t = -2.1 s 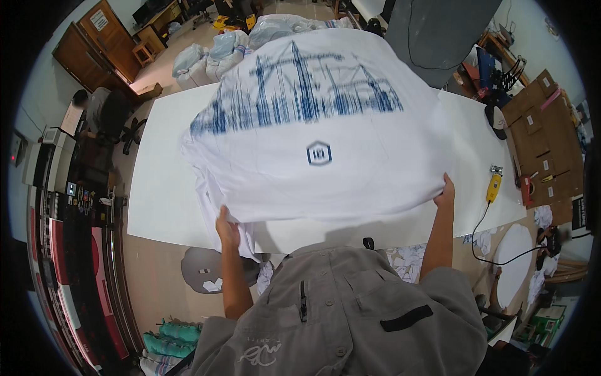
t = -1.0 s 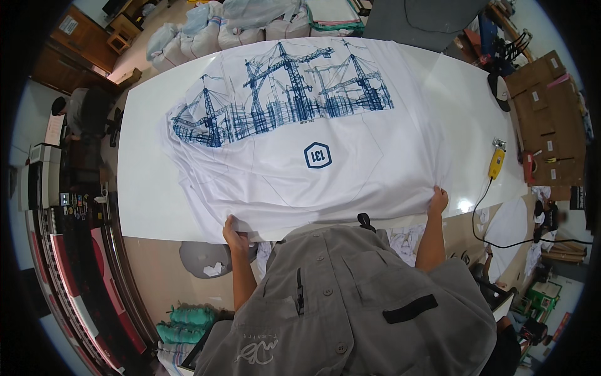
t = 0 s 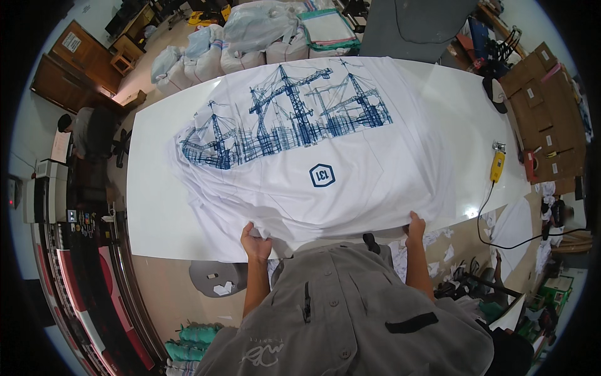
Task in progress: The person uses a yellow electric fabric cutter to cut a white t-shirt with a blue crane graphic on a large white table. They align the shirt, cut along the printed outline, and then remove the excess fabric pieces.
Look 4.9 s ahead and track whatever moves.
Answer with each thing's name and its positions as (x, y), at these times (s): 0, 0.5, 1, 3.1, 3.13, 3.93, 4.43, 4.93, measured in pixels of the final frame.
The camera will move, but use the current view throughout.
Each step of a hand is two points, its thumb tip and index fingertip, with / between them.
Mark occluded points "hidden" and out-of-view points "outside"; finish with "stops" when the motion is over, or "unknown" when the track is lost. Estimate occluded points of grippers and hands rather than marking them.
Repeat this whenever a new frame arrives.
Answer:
white fabric with blue crane print: (305, 150) (298, 156) (326, 136) (266, 150) (271, 151) (285, 174) (294, 170) (294, 171)
left hand: (248, 222)/(256, 214) (230, 222)/(249, 208) (231, 183)/(239, 169) (99, 253)/(102, 240) (103, 257)/(106, 245) (133, 274)/(140, 272) (142, 272)/(152, 279) (270, 219)/(245, 214)
right hand: (412, 211)/(409, 215) (421, 194)/(404, 190) (571, 225)/(573, 204) (500, 136)/(490, 130) (495, 140)/(484, 134) (421, 204)/(419, 203) (421, 218)/(420, 220) (430, 221)/(441, 226)

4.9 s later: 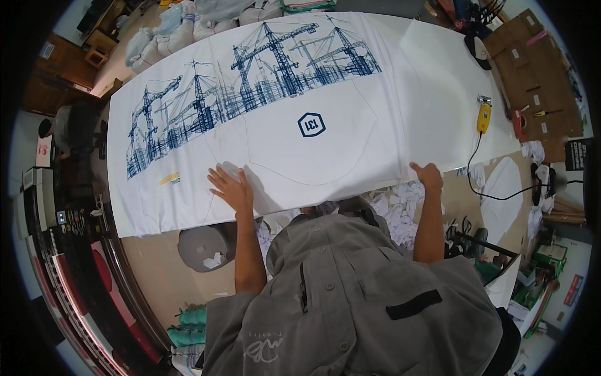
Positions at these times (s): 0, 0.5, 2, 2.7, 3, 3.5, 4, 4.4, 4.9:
white fabric with blue crane print: (258, 118) (282, 106) (312, 103) (289, 116) (287, 116) (290, 110) (281, 108) (274, 111) (270, 114)
left hand: (239, 171)/(214, 169) (250, 171)/(225, 171) (241, 168)/(219, 165) (262, 179)/(237, 176) (262, 179)/(237, 176) (269, 154)/(248, 148) (270, 158)/(250, 152) (272, 155)/(252, 148) (274, 151)/(254, 145)
right hand: (410, 163)/(424, 170) (421, 128)/(435, 119) (418, 145)/(427, 134) (434, 157)/(441, 146) (434, 154)/(441, 146) (409, 133)/(417, 121) (413, 137)/(417, 126) (413, 134)/(417, 123) (413, 132)/(416, 120)

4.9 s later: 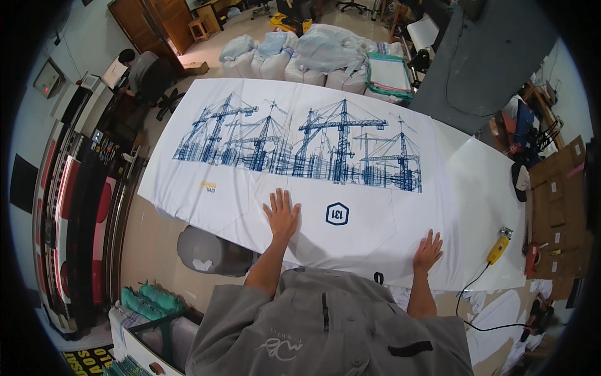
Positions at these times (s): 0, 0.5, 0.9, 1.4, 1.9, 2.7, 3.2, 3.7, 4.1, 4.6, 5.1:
white fabric with blue crane print: (310, 174) (304, 178) (308, 178) (309, 179) (336, 175) (367, 183) (329, 185) (327, 177) (327, 176) (335, 183) (338, 182)
left hand: (298, 206)/(284, 192) (299, 220)/(287, 205) (298, 219)/(286, 204) (299, 221)/(286, 206) (331, 267)/(327, 268) (338, 232)/(339, 220) (357, 199)/(347, 170) (319, 216)/(319, 198) (320, 214)/(318, 197) unknown
right hand: (424, 241)/(432, 231) (425, 242)/(432, 232) (424, 242)/(432, 232) (427, 242)/(435, 232) (421, 232)/(430, 223) (418, 227)/(426, 219) (422, 238)/(432, 230) stops

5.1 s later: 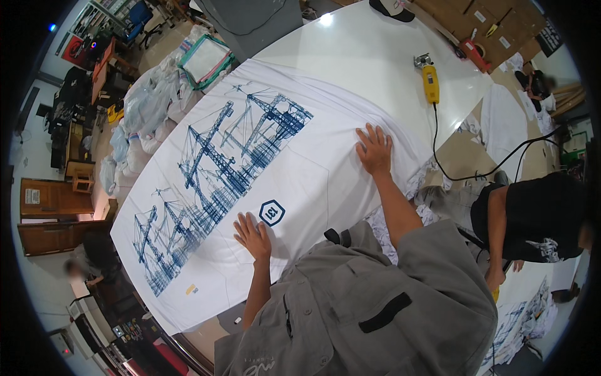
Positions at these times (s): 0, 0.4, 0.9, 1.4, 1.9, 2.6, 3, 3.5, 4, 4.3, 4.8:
white fabric with blue crane print: (249, 188) (252, 188) (244, 191) (233, 193) (220, 187) (215, 193) (206, 197) (198, 198) (193, 197) (192, 196) (199, 195)
right hand: (359, 145)/(360, 131) (361, 145)/(361, 130) (356, 143)/(358, 127) (341, 145)/(341, 129) (349, 149)/(348, 134) (344, 144)/(345, 129) (314, 159)/(313, 142) (321, 158)/(319, 142) (306, 150)/(309, 135) (309, 152)/(312, 135) unknown

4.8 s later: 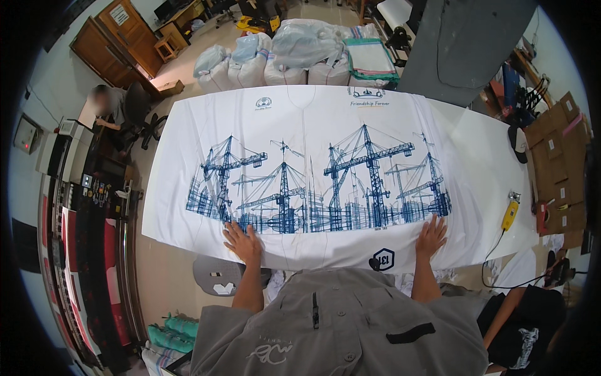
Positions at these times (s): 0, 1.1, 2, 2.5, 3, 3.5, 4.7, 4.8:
white fabric with blue crane print: (315, 179) (315, 181) (342, 189) (358, 183) (320, 189) (297, 190) (308, 196) (308, 197)
left hand: (249, 227)/(232, 222) (249, 225)/(232, 220) (250, 223)/(233, 220) (314, 226)/(295, 218) (291, 217)/(273, 211) (198, 187)/(188, 184) (212, 145)/(201, 136) (212, 145)/(201, 135)

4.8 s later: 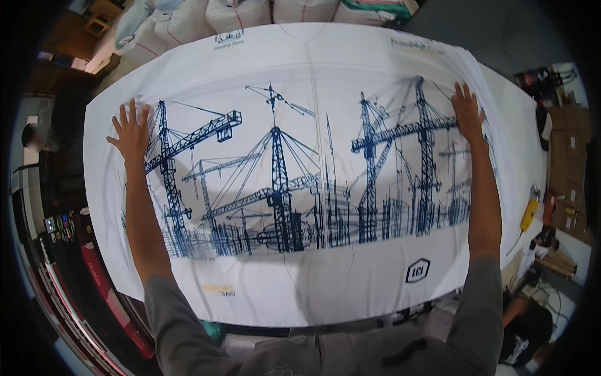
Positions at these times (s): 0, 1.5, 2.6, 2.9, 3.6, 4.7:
white fabric with blue crane print: (305, 174) (411, 194) (436, 206) (427, 216) (431, 223) (428, 218)
yellow electric fabric cutter: (530, 211) (533, 218) (526, 212) (524, 211) (511, 221) (499, 221)
left hand: (148, 112)/(131, 101) (377, 280)/(360, 271) (501, 234)/(502, 221) (499, 236)/(503, 223) (499, 252)/(499, 243) (487, 252)/(489, 242)
right hand: (455, 101)/(456, 86) (511, 229)/(517, 224) (524, 218)/(523, 200) (522, 211)/(518, 199) (510, 218)/(506, 207) (502, 218)/(497, 208)

